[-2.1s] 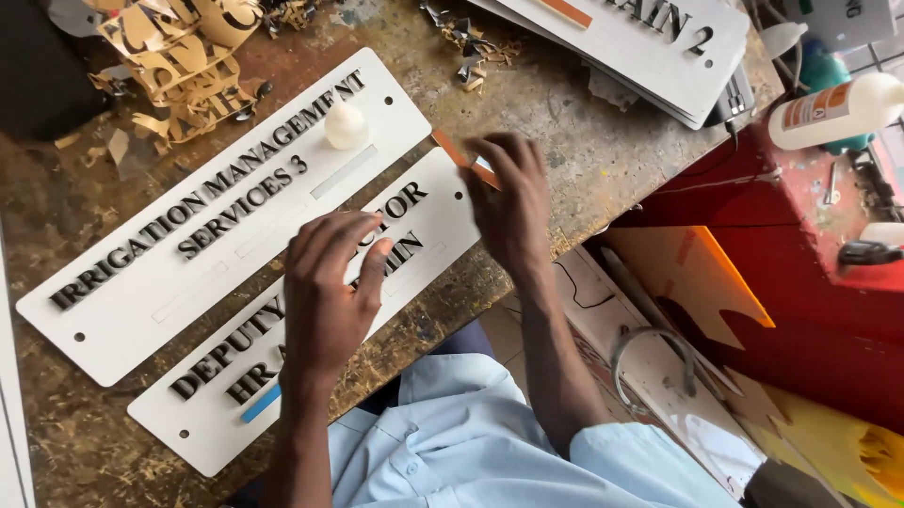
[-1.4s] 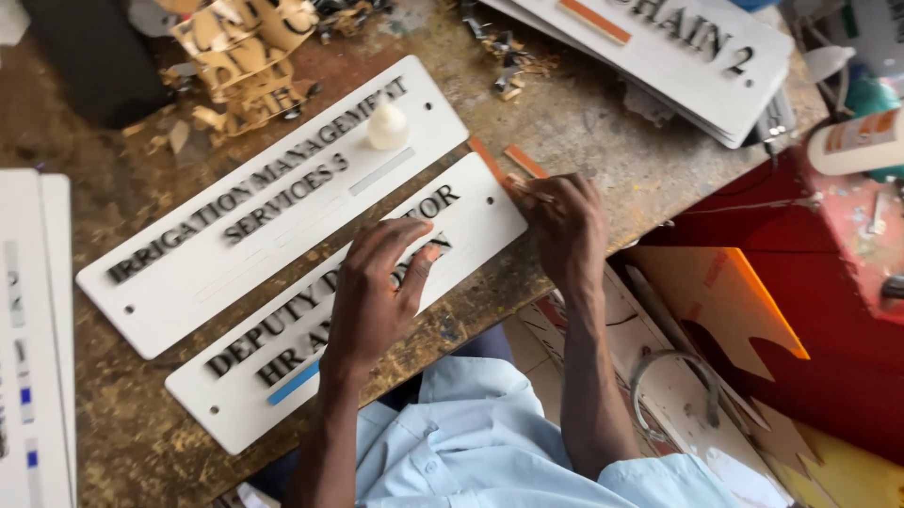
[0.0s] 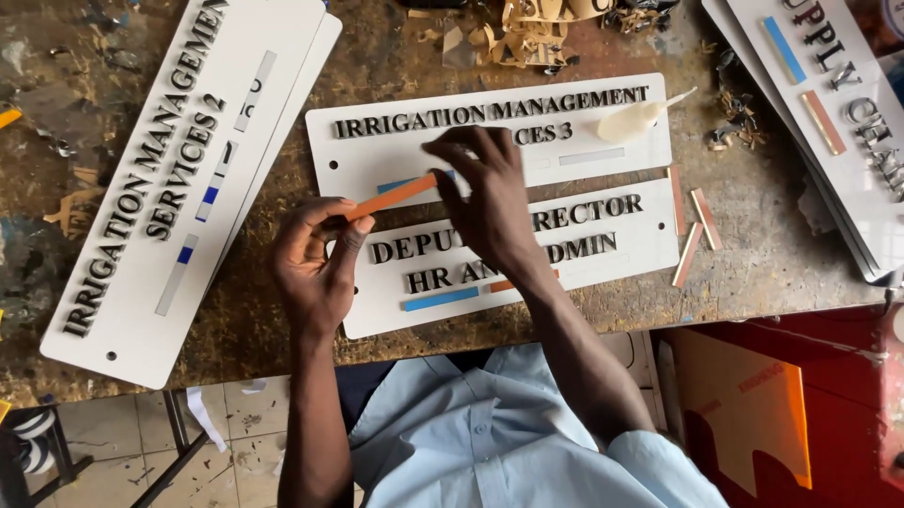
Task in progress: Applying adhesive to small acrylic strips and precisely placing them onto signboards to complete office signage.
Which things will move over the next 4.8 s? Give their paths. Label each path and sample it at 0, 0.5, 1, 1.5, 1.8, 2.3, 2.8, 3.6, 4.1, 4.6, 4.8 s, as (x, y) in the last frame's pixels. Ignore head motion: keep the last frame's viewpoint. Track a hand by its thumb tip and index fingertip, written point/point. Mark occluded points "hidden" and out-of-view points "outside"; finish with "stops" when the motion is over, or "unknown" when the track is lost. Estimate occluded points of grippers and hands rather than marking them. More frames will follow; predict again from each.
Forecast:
small translucent glue bottle: (629, 123) (629, 123) (629, 123) (616, 167) (529, 184) (468, 182) (463, 182) (464, 184) (477, 184) (496, 183) (504, 183)
blue acrylic strip: (410, 183) (410, 183) (409, 182) (352, 162) (342, 168) (375, 180) stops
orange-brown acrylic strip: (391, 196) (526, 165) stops
left hand: (366, 218)/(353, 207) (466, 193)/(461, 166) (413, 198)/(409, 176) (357, 180)/(355, 175) (340, 184)/(339, 175) (358, 190)/(358, 183) (362, 191)/(363, 184) (367, 192)/(367, 186) stops
right hand: (437, 172)/(425, 150) (552, 165)/(543, 163) (638, 141)/(694, 119) (611, 176)/(635, 126) (526, 192)/(530, 174) (443, 184)/(465, 166) (436, 184)/(459, 166) (438, 185)/(460, 168) (453, 185)/(473, 169) (472, 184)/(492, 169) (482, 181)/(501, 170)

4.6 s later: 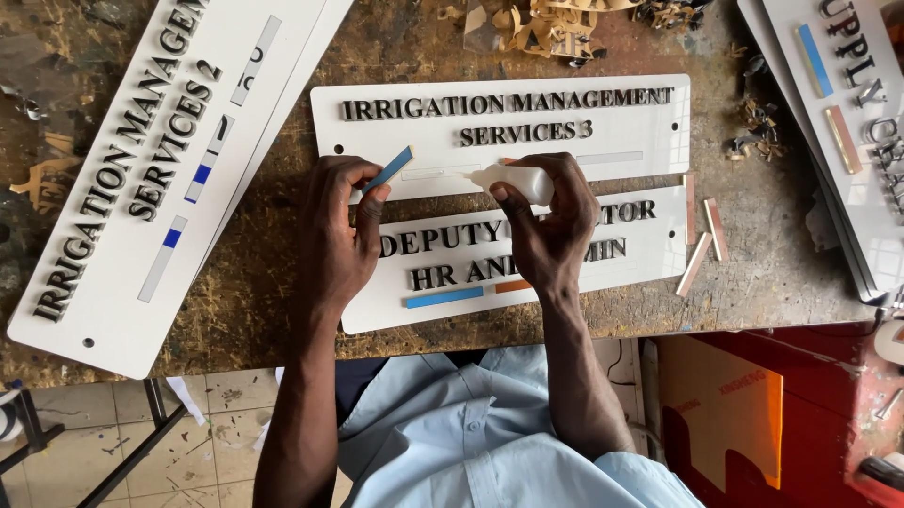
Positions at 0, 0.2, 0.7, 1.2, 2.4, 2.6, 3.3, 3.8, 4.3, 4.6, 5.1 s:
small translucent glue bottle: (517, 183) (525, 183) (549, 184) (523, 184) (509, 179) (529, 177) (667, 206) (738, 161) stops
blue acrylic strip: (387, 171) (388, 170) (389, 169) (388, 170) (381, 168) (374, 164) (381, 167) (482, 193) (513, 217) (504, 221) (491, 252)
left hand: (382, 184)/(384, 177) (384, 185)/(383, 177) (384, 184)/(383, 176) (384, 185)/(385, 176) (373, 184)/(374, 174) (369, 182)/(366, 169) (375, 184)/(372, 171) (451, 205)/(465, 185) (473, 239)/(478, 208) (460, 251)/(474, 213) (479, 266)/(498, 223)
right hand: (493, 183)/(514, 168) (504, 181)/(523, 169) (532, 182)/(551, 170) (503, 183)/(523, 168) (507, 185)/(520, 166) (533, 184)/(535, 167) (667, 221)/(692, 197) (760, 191)/(869, 182) (540, 229)/(541, 172) (522, 223)/(535, 169) (634, 169)/(621, 174)

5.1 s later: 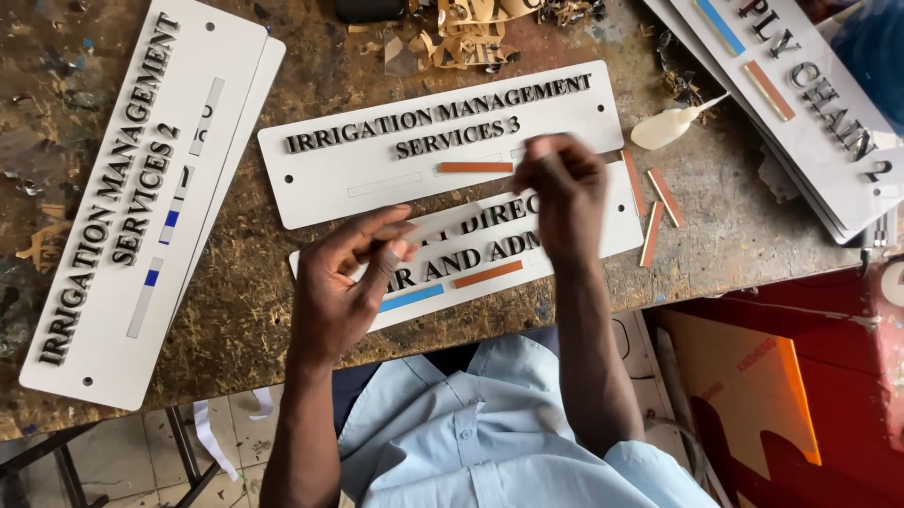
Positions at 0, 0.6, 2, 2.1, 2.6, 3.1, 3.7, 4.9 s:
blue acrylic strip: (407, 238) (407, 205) (376, 174) (377, 175) stops
left hand: (398, 253)/(408, 211) (367, 218)/(378, 202) (342, 184)/(340, 179) (339, 186)/(343, 180) (338, 186)/(346, 181) (341, 190)/(346, 181) stops
right hand: (537, 146)/(528, 154) (446, 210)/(433, 202) (417, 163)/(411, 161) (418, 168)/(413, 165) stops

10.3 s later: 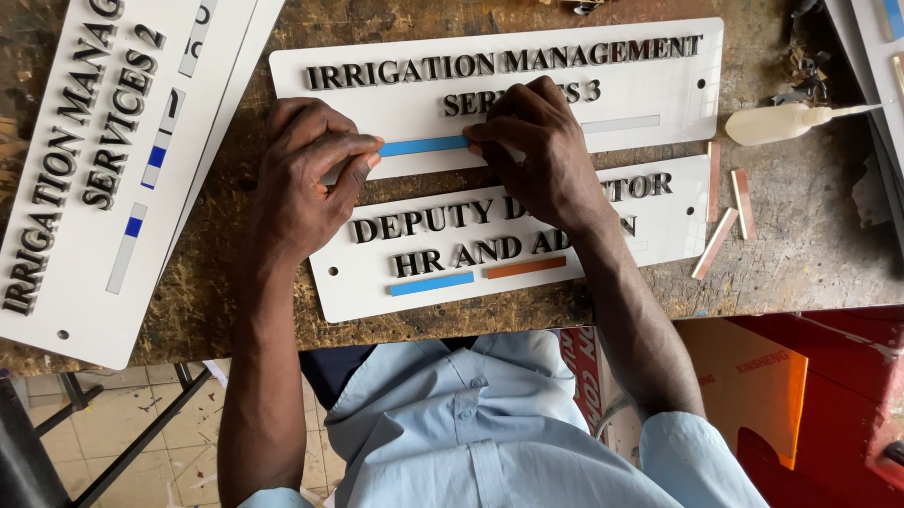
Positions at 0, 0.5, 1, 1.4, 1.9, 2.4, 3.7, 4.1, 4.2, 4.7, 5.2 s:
left hand: (376, 154)/(378, 146) (375, 153)/(379, 147) (377, 152)/(379, 147) (377, 152)/(379, 147) (376, 156)/(379, 145) (376, 154)/(378, 146) (377, 154)/(378, 150) (392, 140)/(386, 136) (425, 143)/(421, 134) (452, 144)/(442, 140) (449, 145)/(439, 144)

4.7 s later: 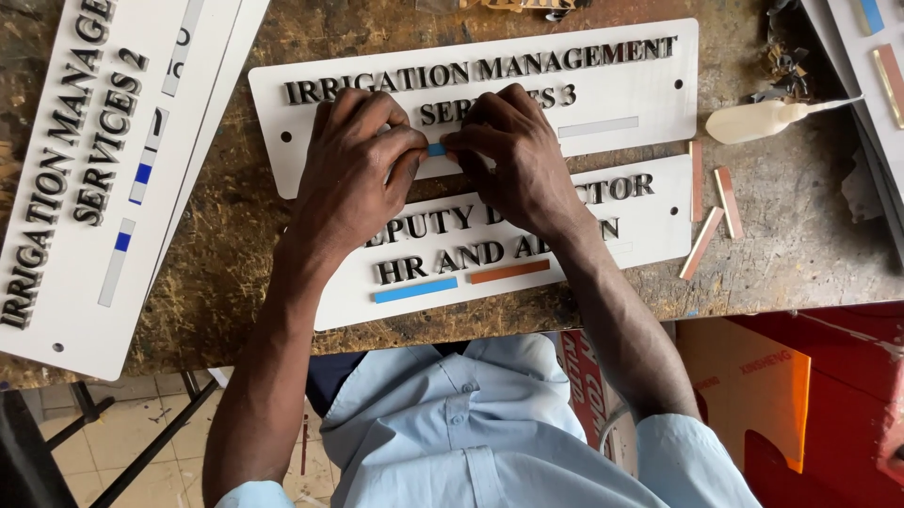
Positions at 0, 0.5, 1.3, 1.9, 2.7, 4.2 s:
left hand: (428, 151)/(419, 148) (425, 152)/(415, 152) (425, 153)/(418, 153) (346, 163)/(344, 162) (351, 162)/(346, 166) (355, 168)/(354, 163)

